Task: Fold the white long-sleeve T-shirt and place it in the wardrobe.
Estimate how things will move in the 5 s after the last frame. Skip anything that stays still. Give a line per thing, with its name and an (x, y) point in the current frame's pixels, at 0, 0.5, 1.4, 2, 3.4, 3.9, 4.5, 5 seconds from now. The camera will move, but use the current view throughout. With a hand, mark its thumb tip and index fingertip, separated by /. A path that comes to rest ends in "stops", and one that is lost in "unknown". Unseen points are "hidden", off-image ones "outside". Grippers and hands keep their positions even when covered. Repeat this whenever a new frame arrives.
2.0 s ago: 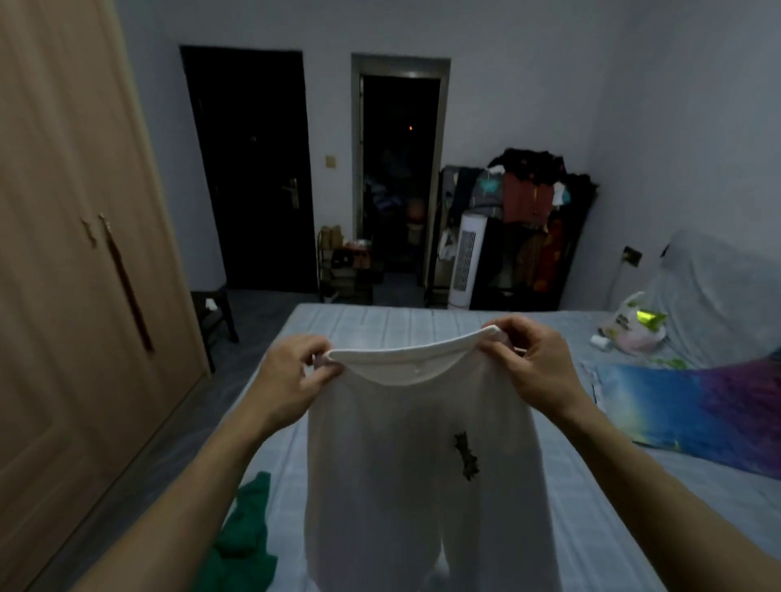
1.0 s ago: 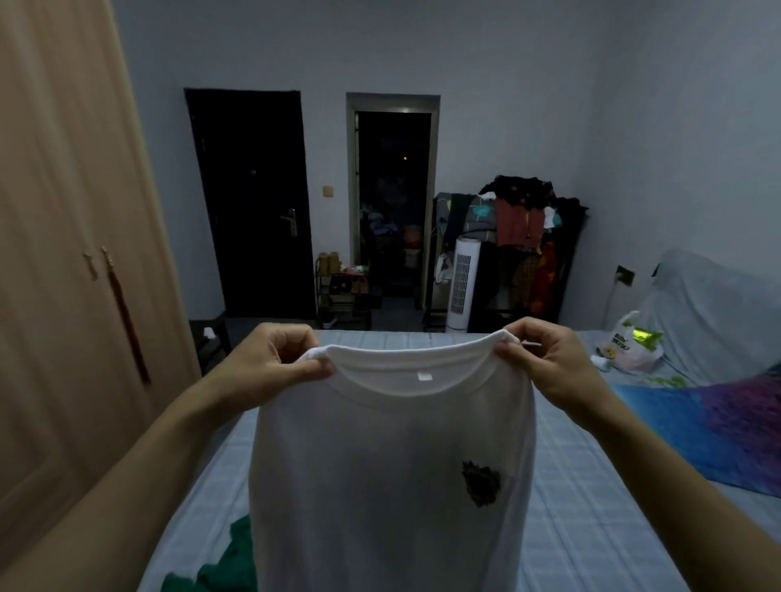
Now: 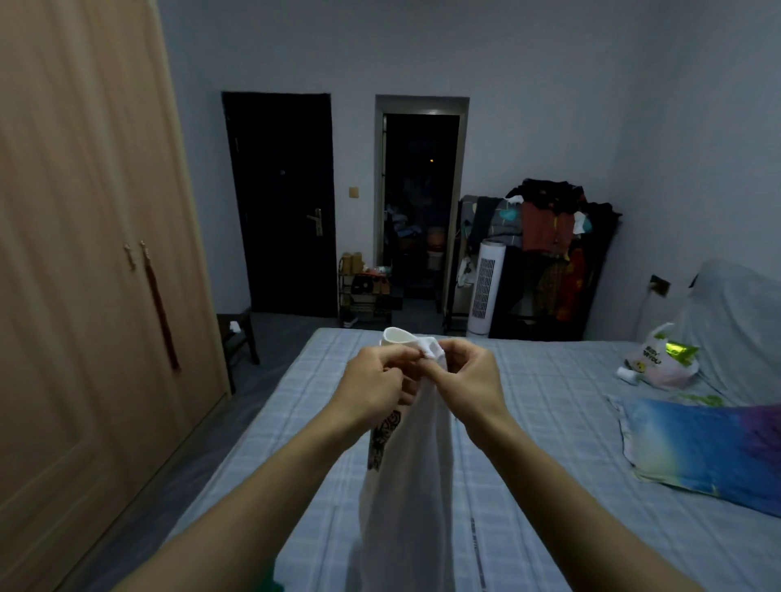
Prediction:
white long-sleeve T-shirt: (411, 482) (423, 485) (402, 490) (397, 490) (422, 492) (446, 493) (446, 456) (460, 349)
left hand: (395, 374)/(430, 360) (414, 394)/(410, 354) (432, 379)/(429, 368) (412, 364)/(411, 356) (364, 371)/(366, 366) (390, 375)/(396, 368) (404, 343)/(403, 346) (419, 307)/(417, 306)
right hand: (414, 358)/(420, 349) (435, 356)/(427, 345) (447, 439)/(452, 415) (446, 454)/(448, 430) (507, 398)/(503, 407) (541, 415)/(536, 421) (508, 374)/(505, 381) (527, 322)/(524, 324)

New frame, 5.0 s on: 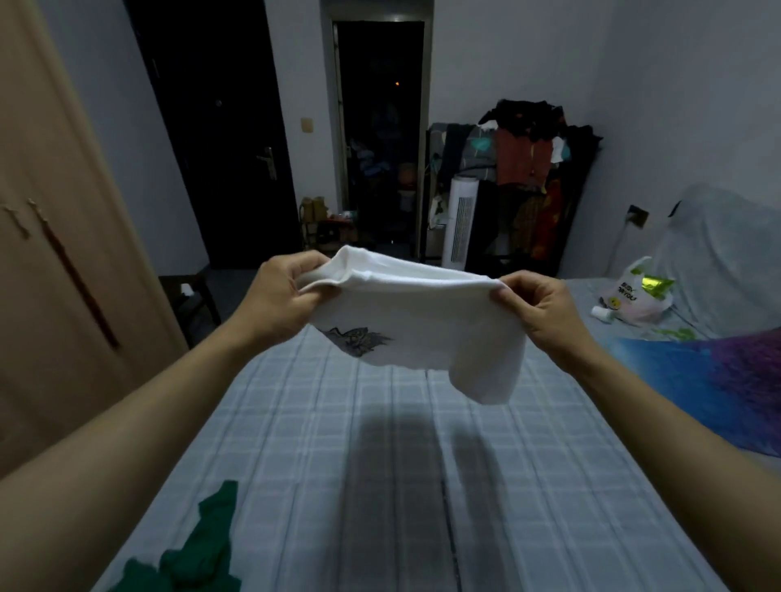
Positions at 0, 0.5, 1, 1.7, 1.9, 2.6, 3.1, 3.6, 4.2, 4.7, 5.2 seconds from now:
white long-sleeve T-shirt: (415, 320) (420, 574) outside outside outside outside outside outside outside outside outside
left hand: (343, 282)/(342, 279) outside outside outside (387, 548)/(378, 518) (390, 531)/(383, 504) (391, 533)/(383, 505) (444, 556)/(445, 545) (481, 577)/(488, 570) outside outside
right hand: (494, 289)/(490, 293) outside outside outside/(415, 590) (407, 551)/(421, 516) (412, 538)/(423, 507) (462, 575)/(485, 541) (482, 548)/(490, 540) (558, 560)/(546, 554) (600, 582)/outside outside

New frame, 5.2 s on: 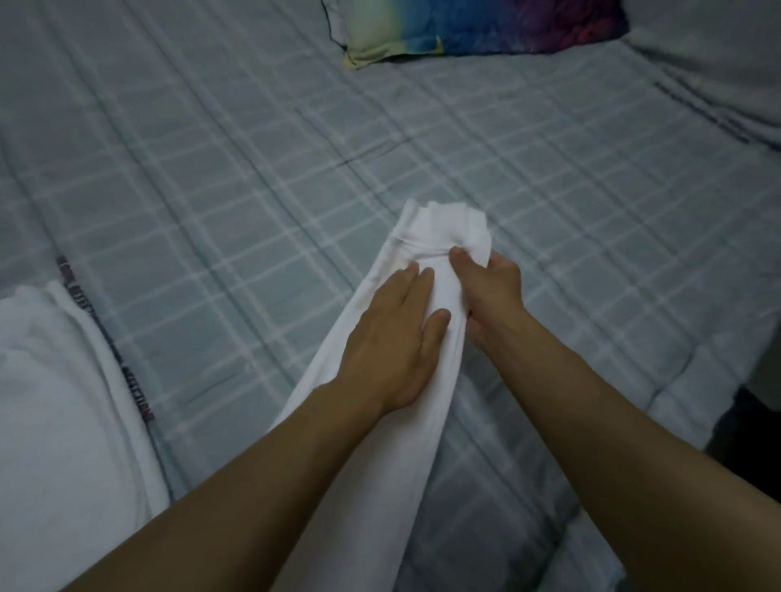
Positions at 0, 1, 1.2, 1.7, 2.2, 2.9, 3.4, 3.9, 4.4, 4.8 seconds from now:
white long-sleeve T-shirt: (336, 525) outside outside (73, 586) outside outside outside outside outside outside
left hand: (441, 309)/(425, 270) outside/(175, 165) outside outside outside outside outside outside outside outside
right hand: (450, 253)/(444, 255) (64, 227)/(83, 129) outside outside outside outside outside outside outside outside

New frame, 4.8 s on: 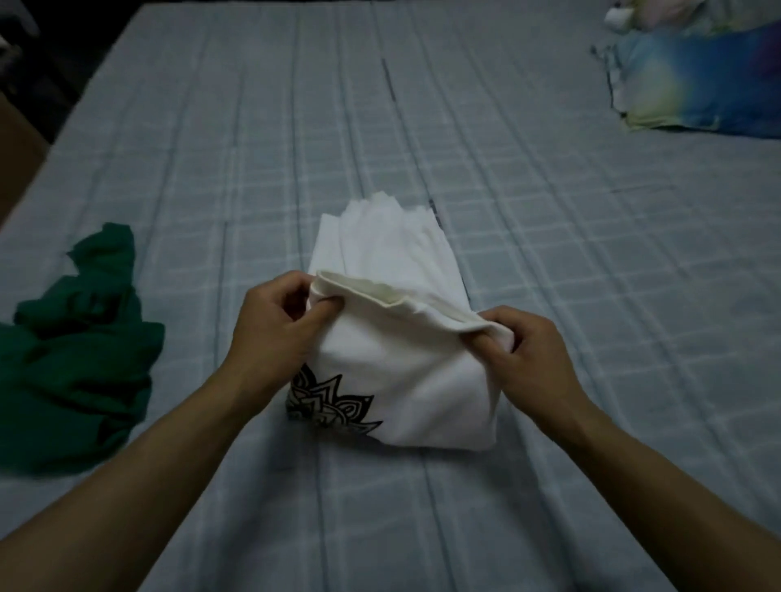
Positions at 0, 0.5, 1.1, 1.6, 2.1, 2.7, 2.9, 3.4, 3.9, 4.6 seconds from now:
white long-sleeve T-shirt: (397, 348) (387, 268) (377, 264) (377, 264) (387, 264) (395, 383) (388, 356) (384, 321) (391, 322) (391, 322)
left hand: (338, 297)/(333, 302) (330, 182)/(326, 189) (365, 247)/(361, 217) (371, 333)/(370, 285) (319, 337)/(338, 323) (326, 492)/(356, 468) (318, 389)/(332, 373) (324, 281)/(325, 270) (375, 310)/(368, 277) (382, 378)/(374, 325)
right hand: (464, 331)/(462, 336) (425, 196)/(423, 196) (388, 263)/(399, 226) (392, 364)/(378, 289) (450, 334)/(430, 309) (488, 466)/(445, 436) (481, 396)/(443, 354) (434, 271)/(421, 242) (382, 294)/(393, 264) (414, 376)/(422, 302)

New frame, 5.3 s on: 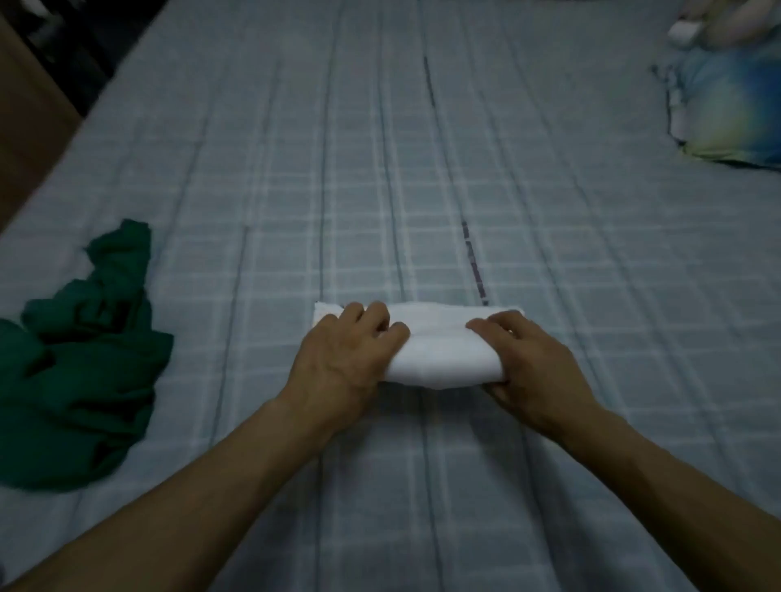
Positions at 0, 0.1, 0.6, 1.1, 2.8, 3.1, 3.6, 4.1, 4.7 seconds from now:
right hand: (482, 387)/(471, 330) (498, 389)/(481, 327) unknown

